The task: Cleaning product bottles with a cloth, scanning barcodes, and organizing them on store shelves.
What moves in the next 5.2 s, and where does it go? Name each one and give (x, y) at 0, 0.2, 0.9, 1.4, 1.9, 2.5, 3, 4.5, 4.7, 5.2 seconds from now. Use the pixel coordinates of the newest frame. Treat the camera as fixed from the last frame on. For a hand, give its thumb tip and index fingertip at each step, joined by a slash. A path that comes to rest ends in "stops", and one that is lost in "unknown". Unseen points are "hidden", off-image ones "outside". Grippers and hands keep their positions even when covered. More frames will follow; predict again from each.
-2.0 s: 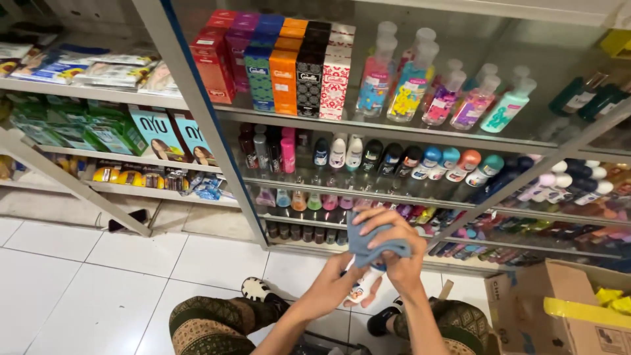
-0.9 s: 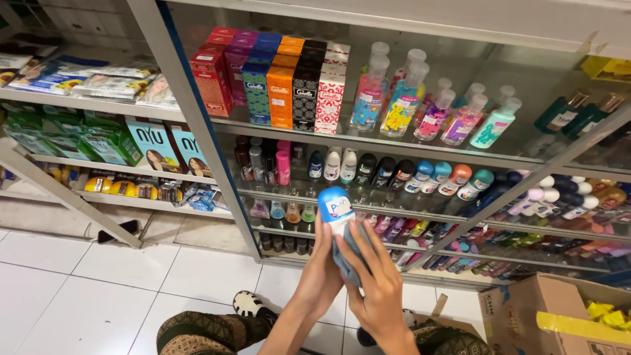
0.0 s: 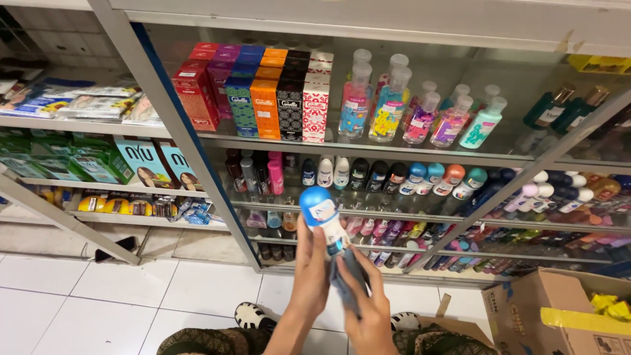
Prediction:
white roll-on deodorant with blue cap: (324, 219) (328, 225) (330, 235) (330, 218) (337, 231) (331, 239) (399, 271) outside outside outside
blue-gray cloth: (348, 279) (379, 265) (406, 265) (339, 256) (405, 263) (383, 261) (480, 306) outside outside outside
left hand: (320, 230)/(320, 209) (311, 230)/(323, 210) (312, 228)/(341, 226) (311, 229)/(341, 222) (315, 219)/(339, 215) (319, 229)/(337, 226) (400, 271)/(399, 258) outside outside outside
right hand: (348, 294)/(340, 261) (393, 259)/(392, 236) (409, 266)/(414, 243) (334, 273)/(333, 232) (401, 268)/(407, 237) (381, 269)/(362, 253) (506, 306)/(515, 304) outside outside outside

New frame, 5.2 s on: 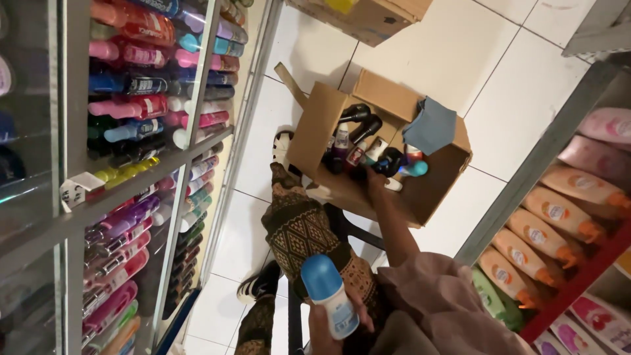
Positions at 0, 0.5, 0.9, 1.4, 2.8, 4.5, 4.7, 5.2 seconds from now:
white roll-on deodorant with blue cap: (329, 295) (329, 265) (301, 254) (199, 319) outside outside outside (151, 338)
black barcode scanner: (383, 164) (383, 162) (368, 231) outside outside (303, 292) (371, 169) (349, 154)
left hand: (315, 304)/(352, 292) (306, 295)/(344, 286) (250, 351)/(281, 321) outside outside outside outside outside
right hand: (370, 163)/(386, 179) (381, 164)/(380, 167) (396, 218)/(378, 221) outside outside outside/(271, 354) (356, 201)/(359, 208) (387, 243)/(393, 235)

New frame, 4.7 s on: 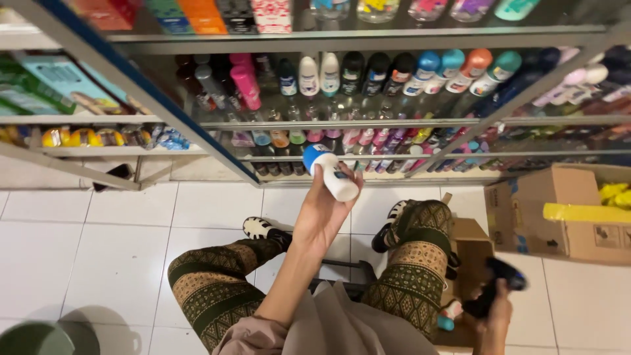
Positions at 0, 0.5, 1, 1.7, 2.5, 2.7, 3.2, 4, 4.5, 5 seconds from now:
white roll-on deodorant with blue cap: (330, 173) (358, 176) (375, 163) (416, 112) (415, 97) (414, 95) (416, 94) (418, 99) stops
black barcode scanner: (496, 285) (450, 277) stops
open cardboard box of deodorants: (467, 281) (467, 281) (467, 281) hidden hidden hidden hidden (473, 289) (479, 293) (521, 322)
left hand: (312, 167)/(336, 163) (356, 179)/(375, 173) (375, 175)/(380, 166) (416, 125)/(414, 104) (408, 116)/(403, 100) (407, 113)/(402, 98) (403, 115)/(398, 99) (292, 223)/(285, 213) unknown
right hand: (495, 281)/(482, 287) (433, 330)/(434, 334) (452, 304)/(456, 309) (414, 128)/(424, 109) (417, 113)/(422, 100) (418, 111)/(424, 99) (425, 117)/(433, 102) (415, 294)/(438, 296) (425, 307)/(427, 297) outside/(467, 345)

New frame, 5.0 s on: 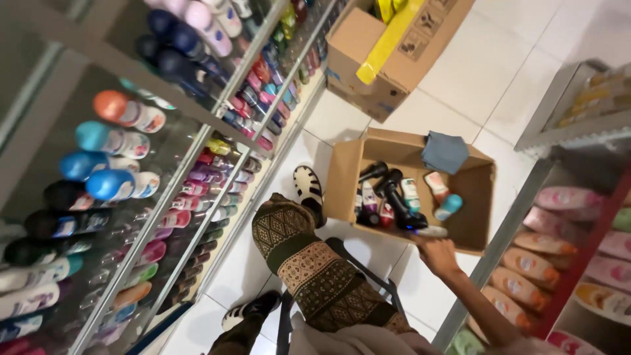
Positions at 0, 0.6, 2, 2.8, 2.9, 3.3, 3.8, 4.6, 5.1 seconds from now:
blue-gray cloth: (446, 152) (446, 152) (163, 295) (137, 293) (133, 298) (116, 190) (98, 247) (130, 261) (158, 198)
open cardboard box of deodorants: (412, 191) (343, 298) outside outside stops
white roll-on deodorant with turquoise cap: (449, 207) (449, 207) (449, 207) (234, 312) (240, 297) (246, 312) outside outside outside
left hand: (198, 346)/(185, 337) outside outside outside (237, 342)/(227, 319) outside outside outside outside
right hand: (420, 246)/(411, 235) (430, 344)/(381, 342) outside outside outside outside outside outside outside

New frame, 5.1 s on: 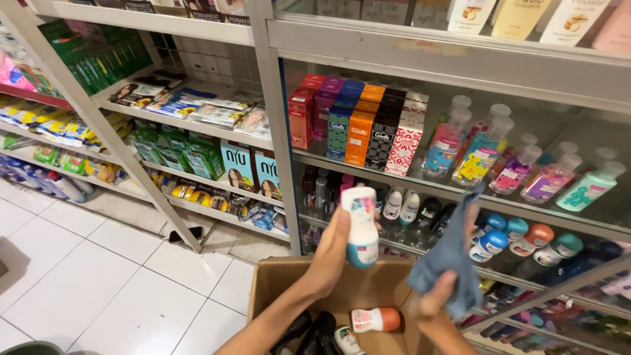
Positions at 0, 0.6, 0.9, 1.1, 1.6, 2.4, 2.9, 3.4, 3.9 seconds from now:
blue-gray cloth: (449, 261) (399, 249) (396, 251) (389, 244) (376, 235) (410, 242) (413, 212) (390, 228) (344, 280)
white roll-on deodorant with turquoise cap: (360, 227) (368, 230) (362, 219) (355, 217) (348, 217) (374, 260) (355, 233) (340, 211) (319, 201)
left hand: (350, 217)/(370, 200) (366, 229)/(370, 203) (350, 218)/(362, 203) (358, 227)/(360, 204) (339, 217)/(352, 201) (373, 242)/(388, 249) (340, 217)/(364, 226) (321, 208)/(346, 213) (316, 204)/(318, 186)
right hand: (455, 266)/(466, 216) (392, 249)/(387, 217) (375, 251)/(376, 228) (367, 254)/(382, 217) (376, 265)/(381, 226) (400, 250)/(410, 214) (382, 257)/(385, 223) (356, 271)/(336, 253) outside/(349, 347)

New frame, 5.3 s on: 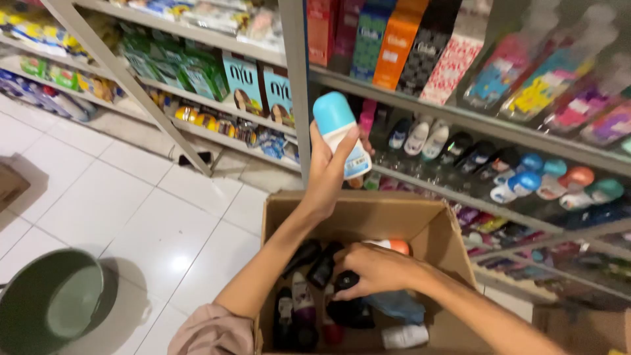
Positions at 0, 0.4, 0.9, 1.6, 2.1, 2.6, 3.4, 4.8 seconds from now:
black barcode scanner: (348, 299) (387, 250) (433, 165) (376, 161) (402, 206) (389, 209) (390, 210) (340, 292)
white roll-on deodorant with turquoise cap: (342, 135) (316, 128) (352, 136) (314, 129) (311, 125) (305, 129) (307, 130) (331, 126)
left hand: (356, 133)/(345, 122) (331, 121)/(315, 108) (381, 160)/(352, 123) (330, 120)/(325, 116) (305, 118)/(299, 99) (291, 120)/(290, 98) (293, 122)/(289, 98) (306, 118)/(320, 102)
right hand: (341, 301)/(337, 284) (442, 188)/(424, 200) (507, 171)/(477, 167) (407, 179)/(388, 185) (383, 226)/(386, 214) (374, 229)/(377, 217) (373, 229)/(377, 218) (366, 294)/(355, 283)

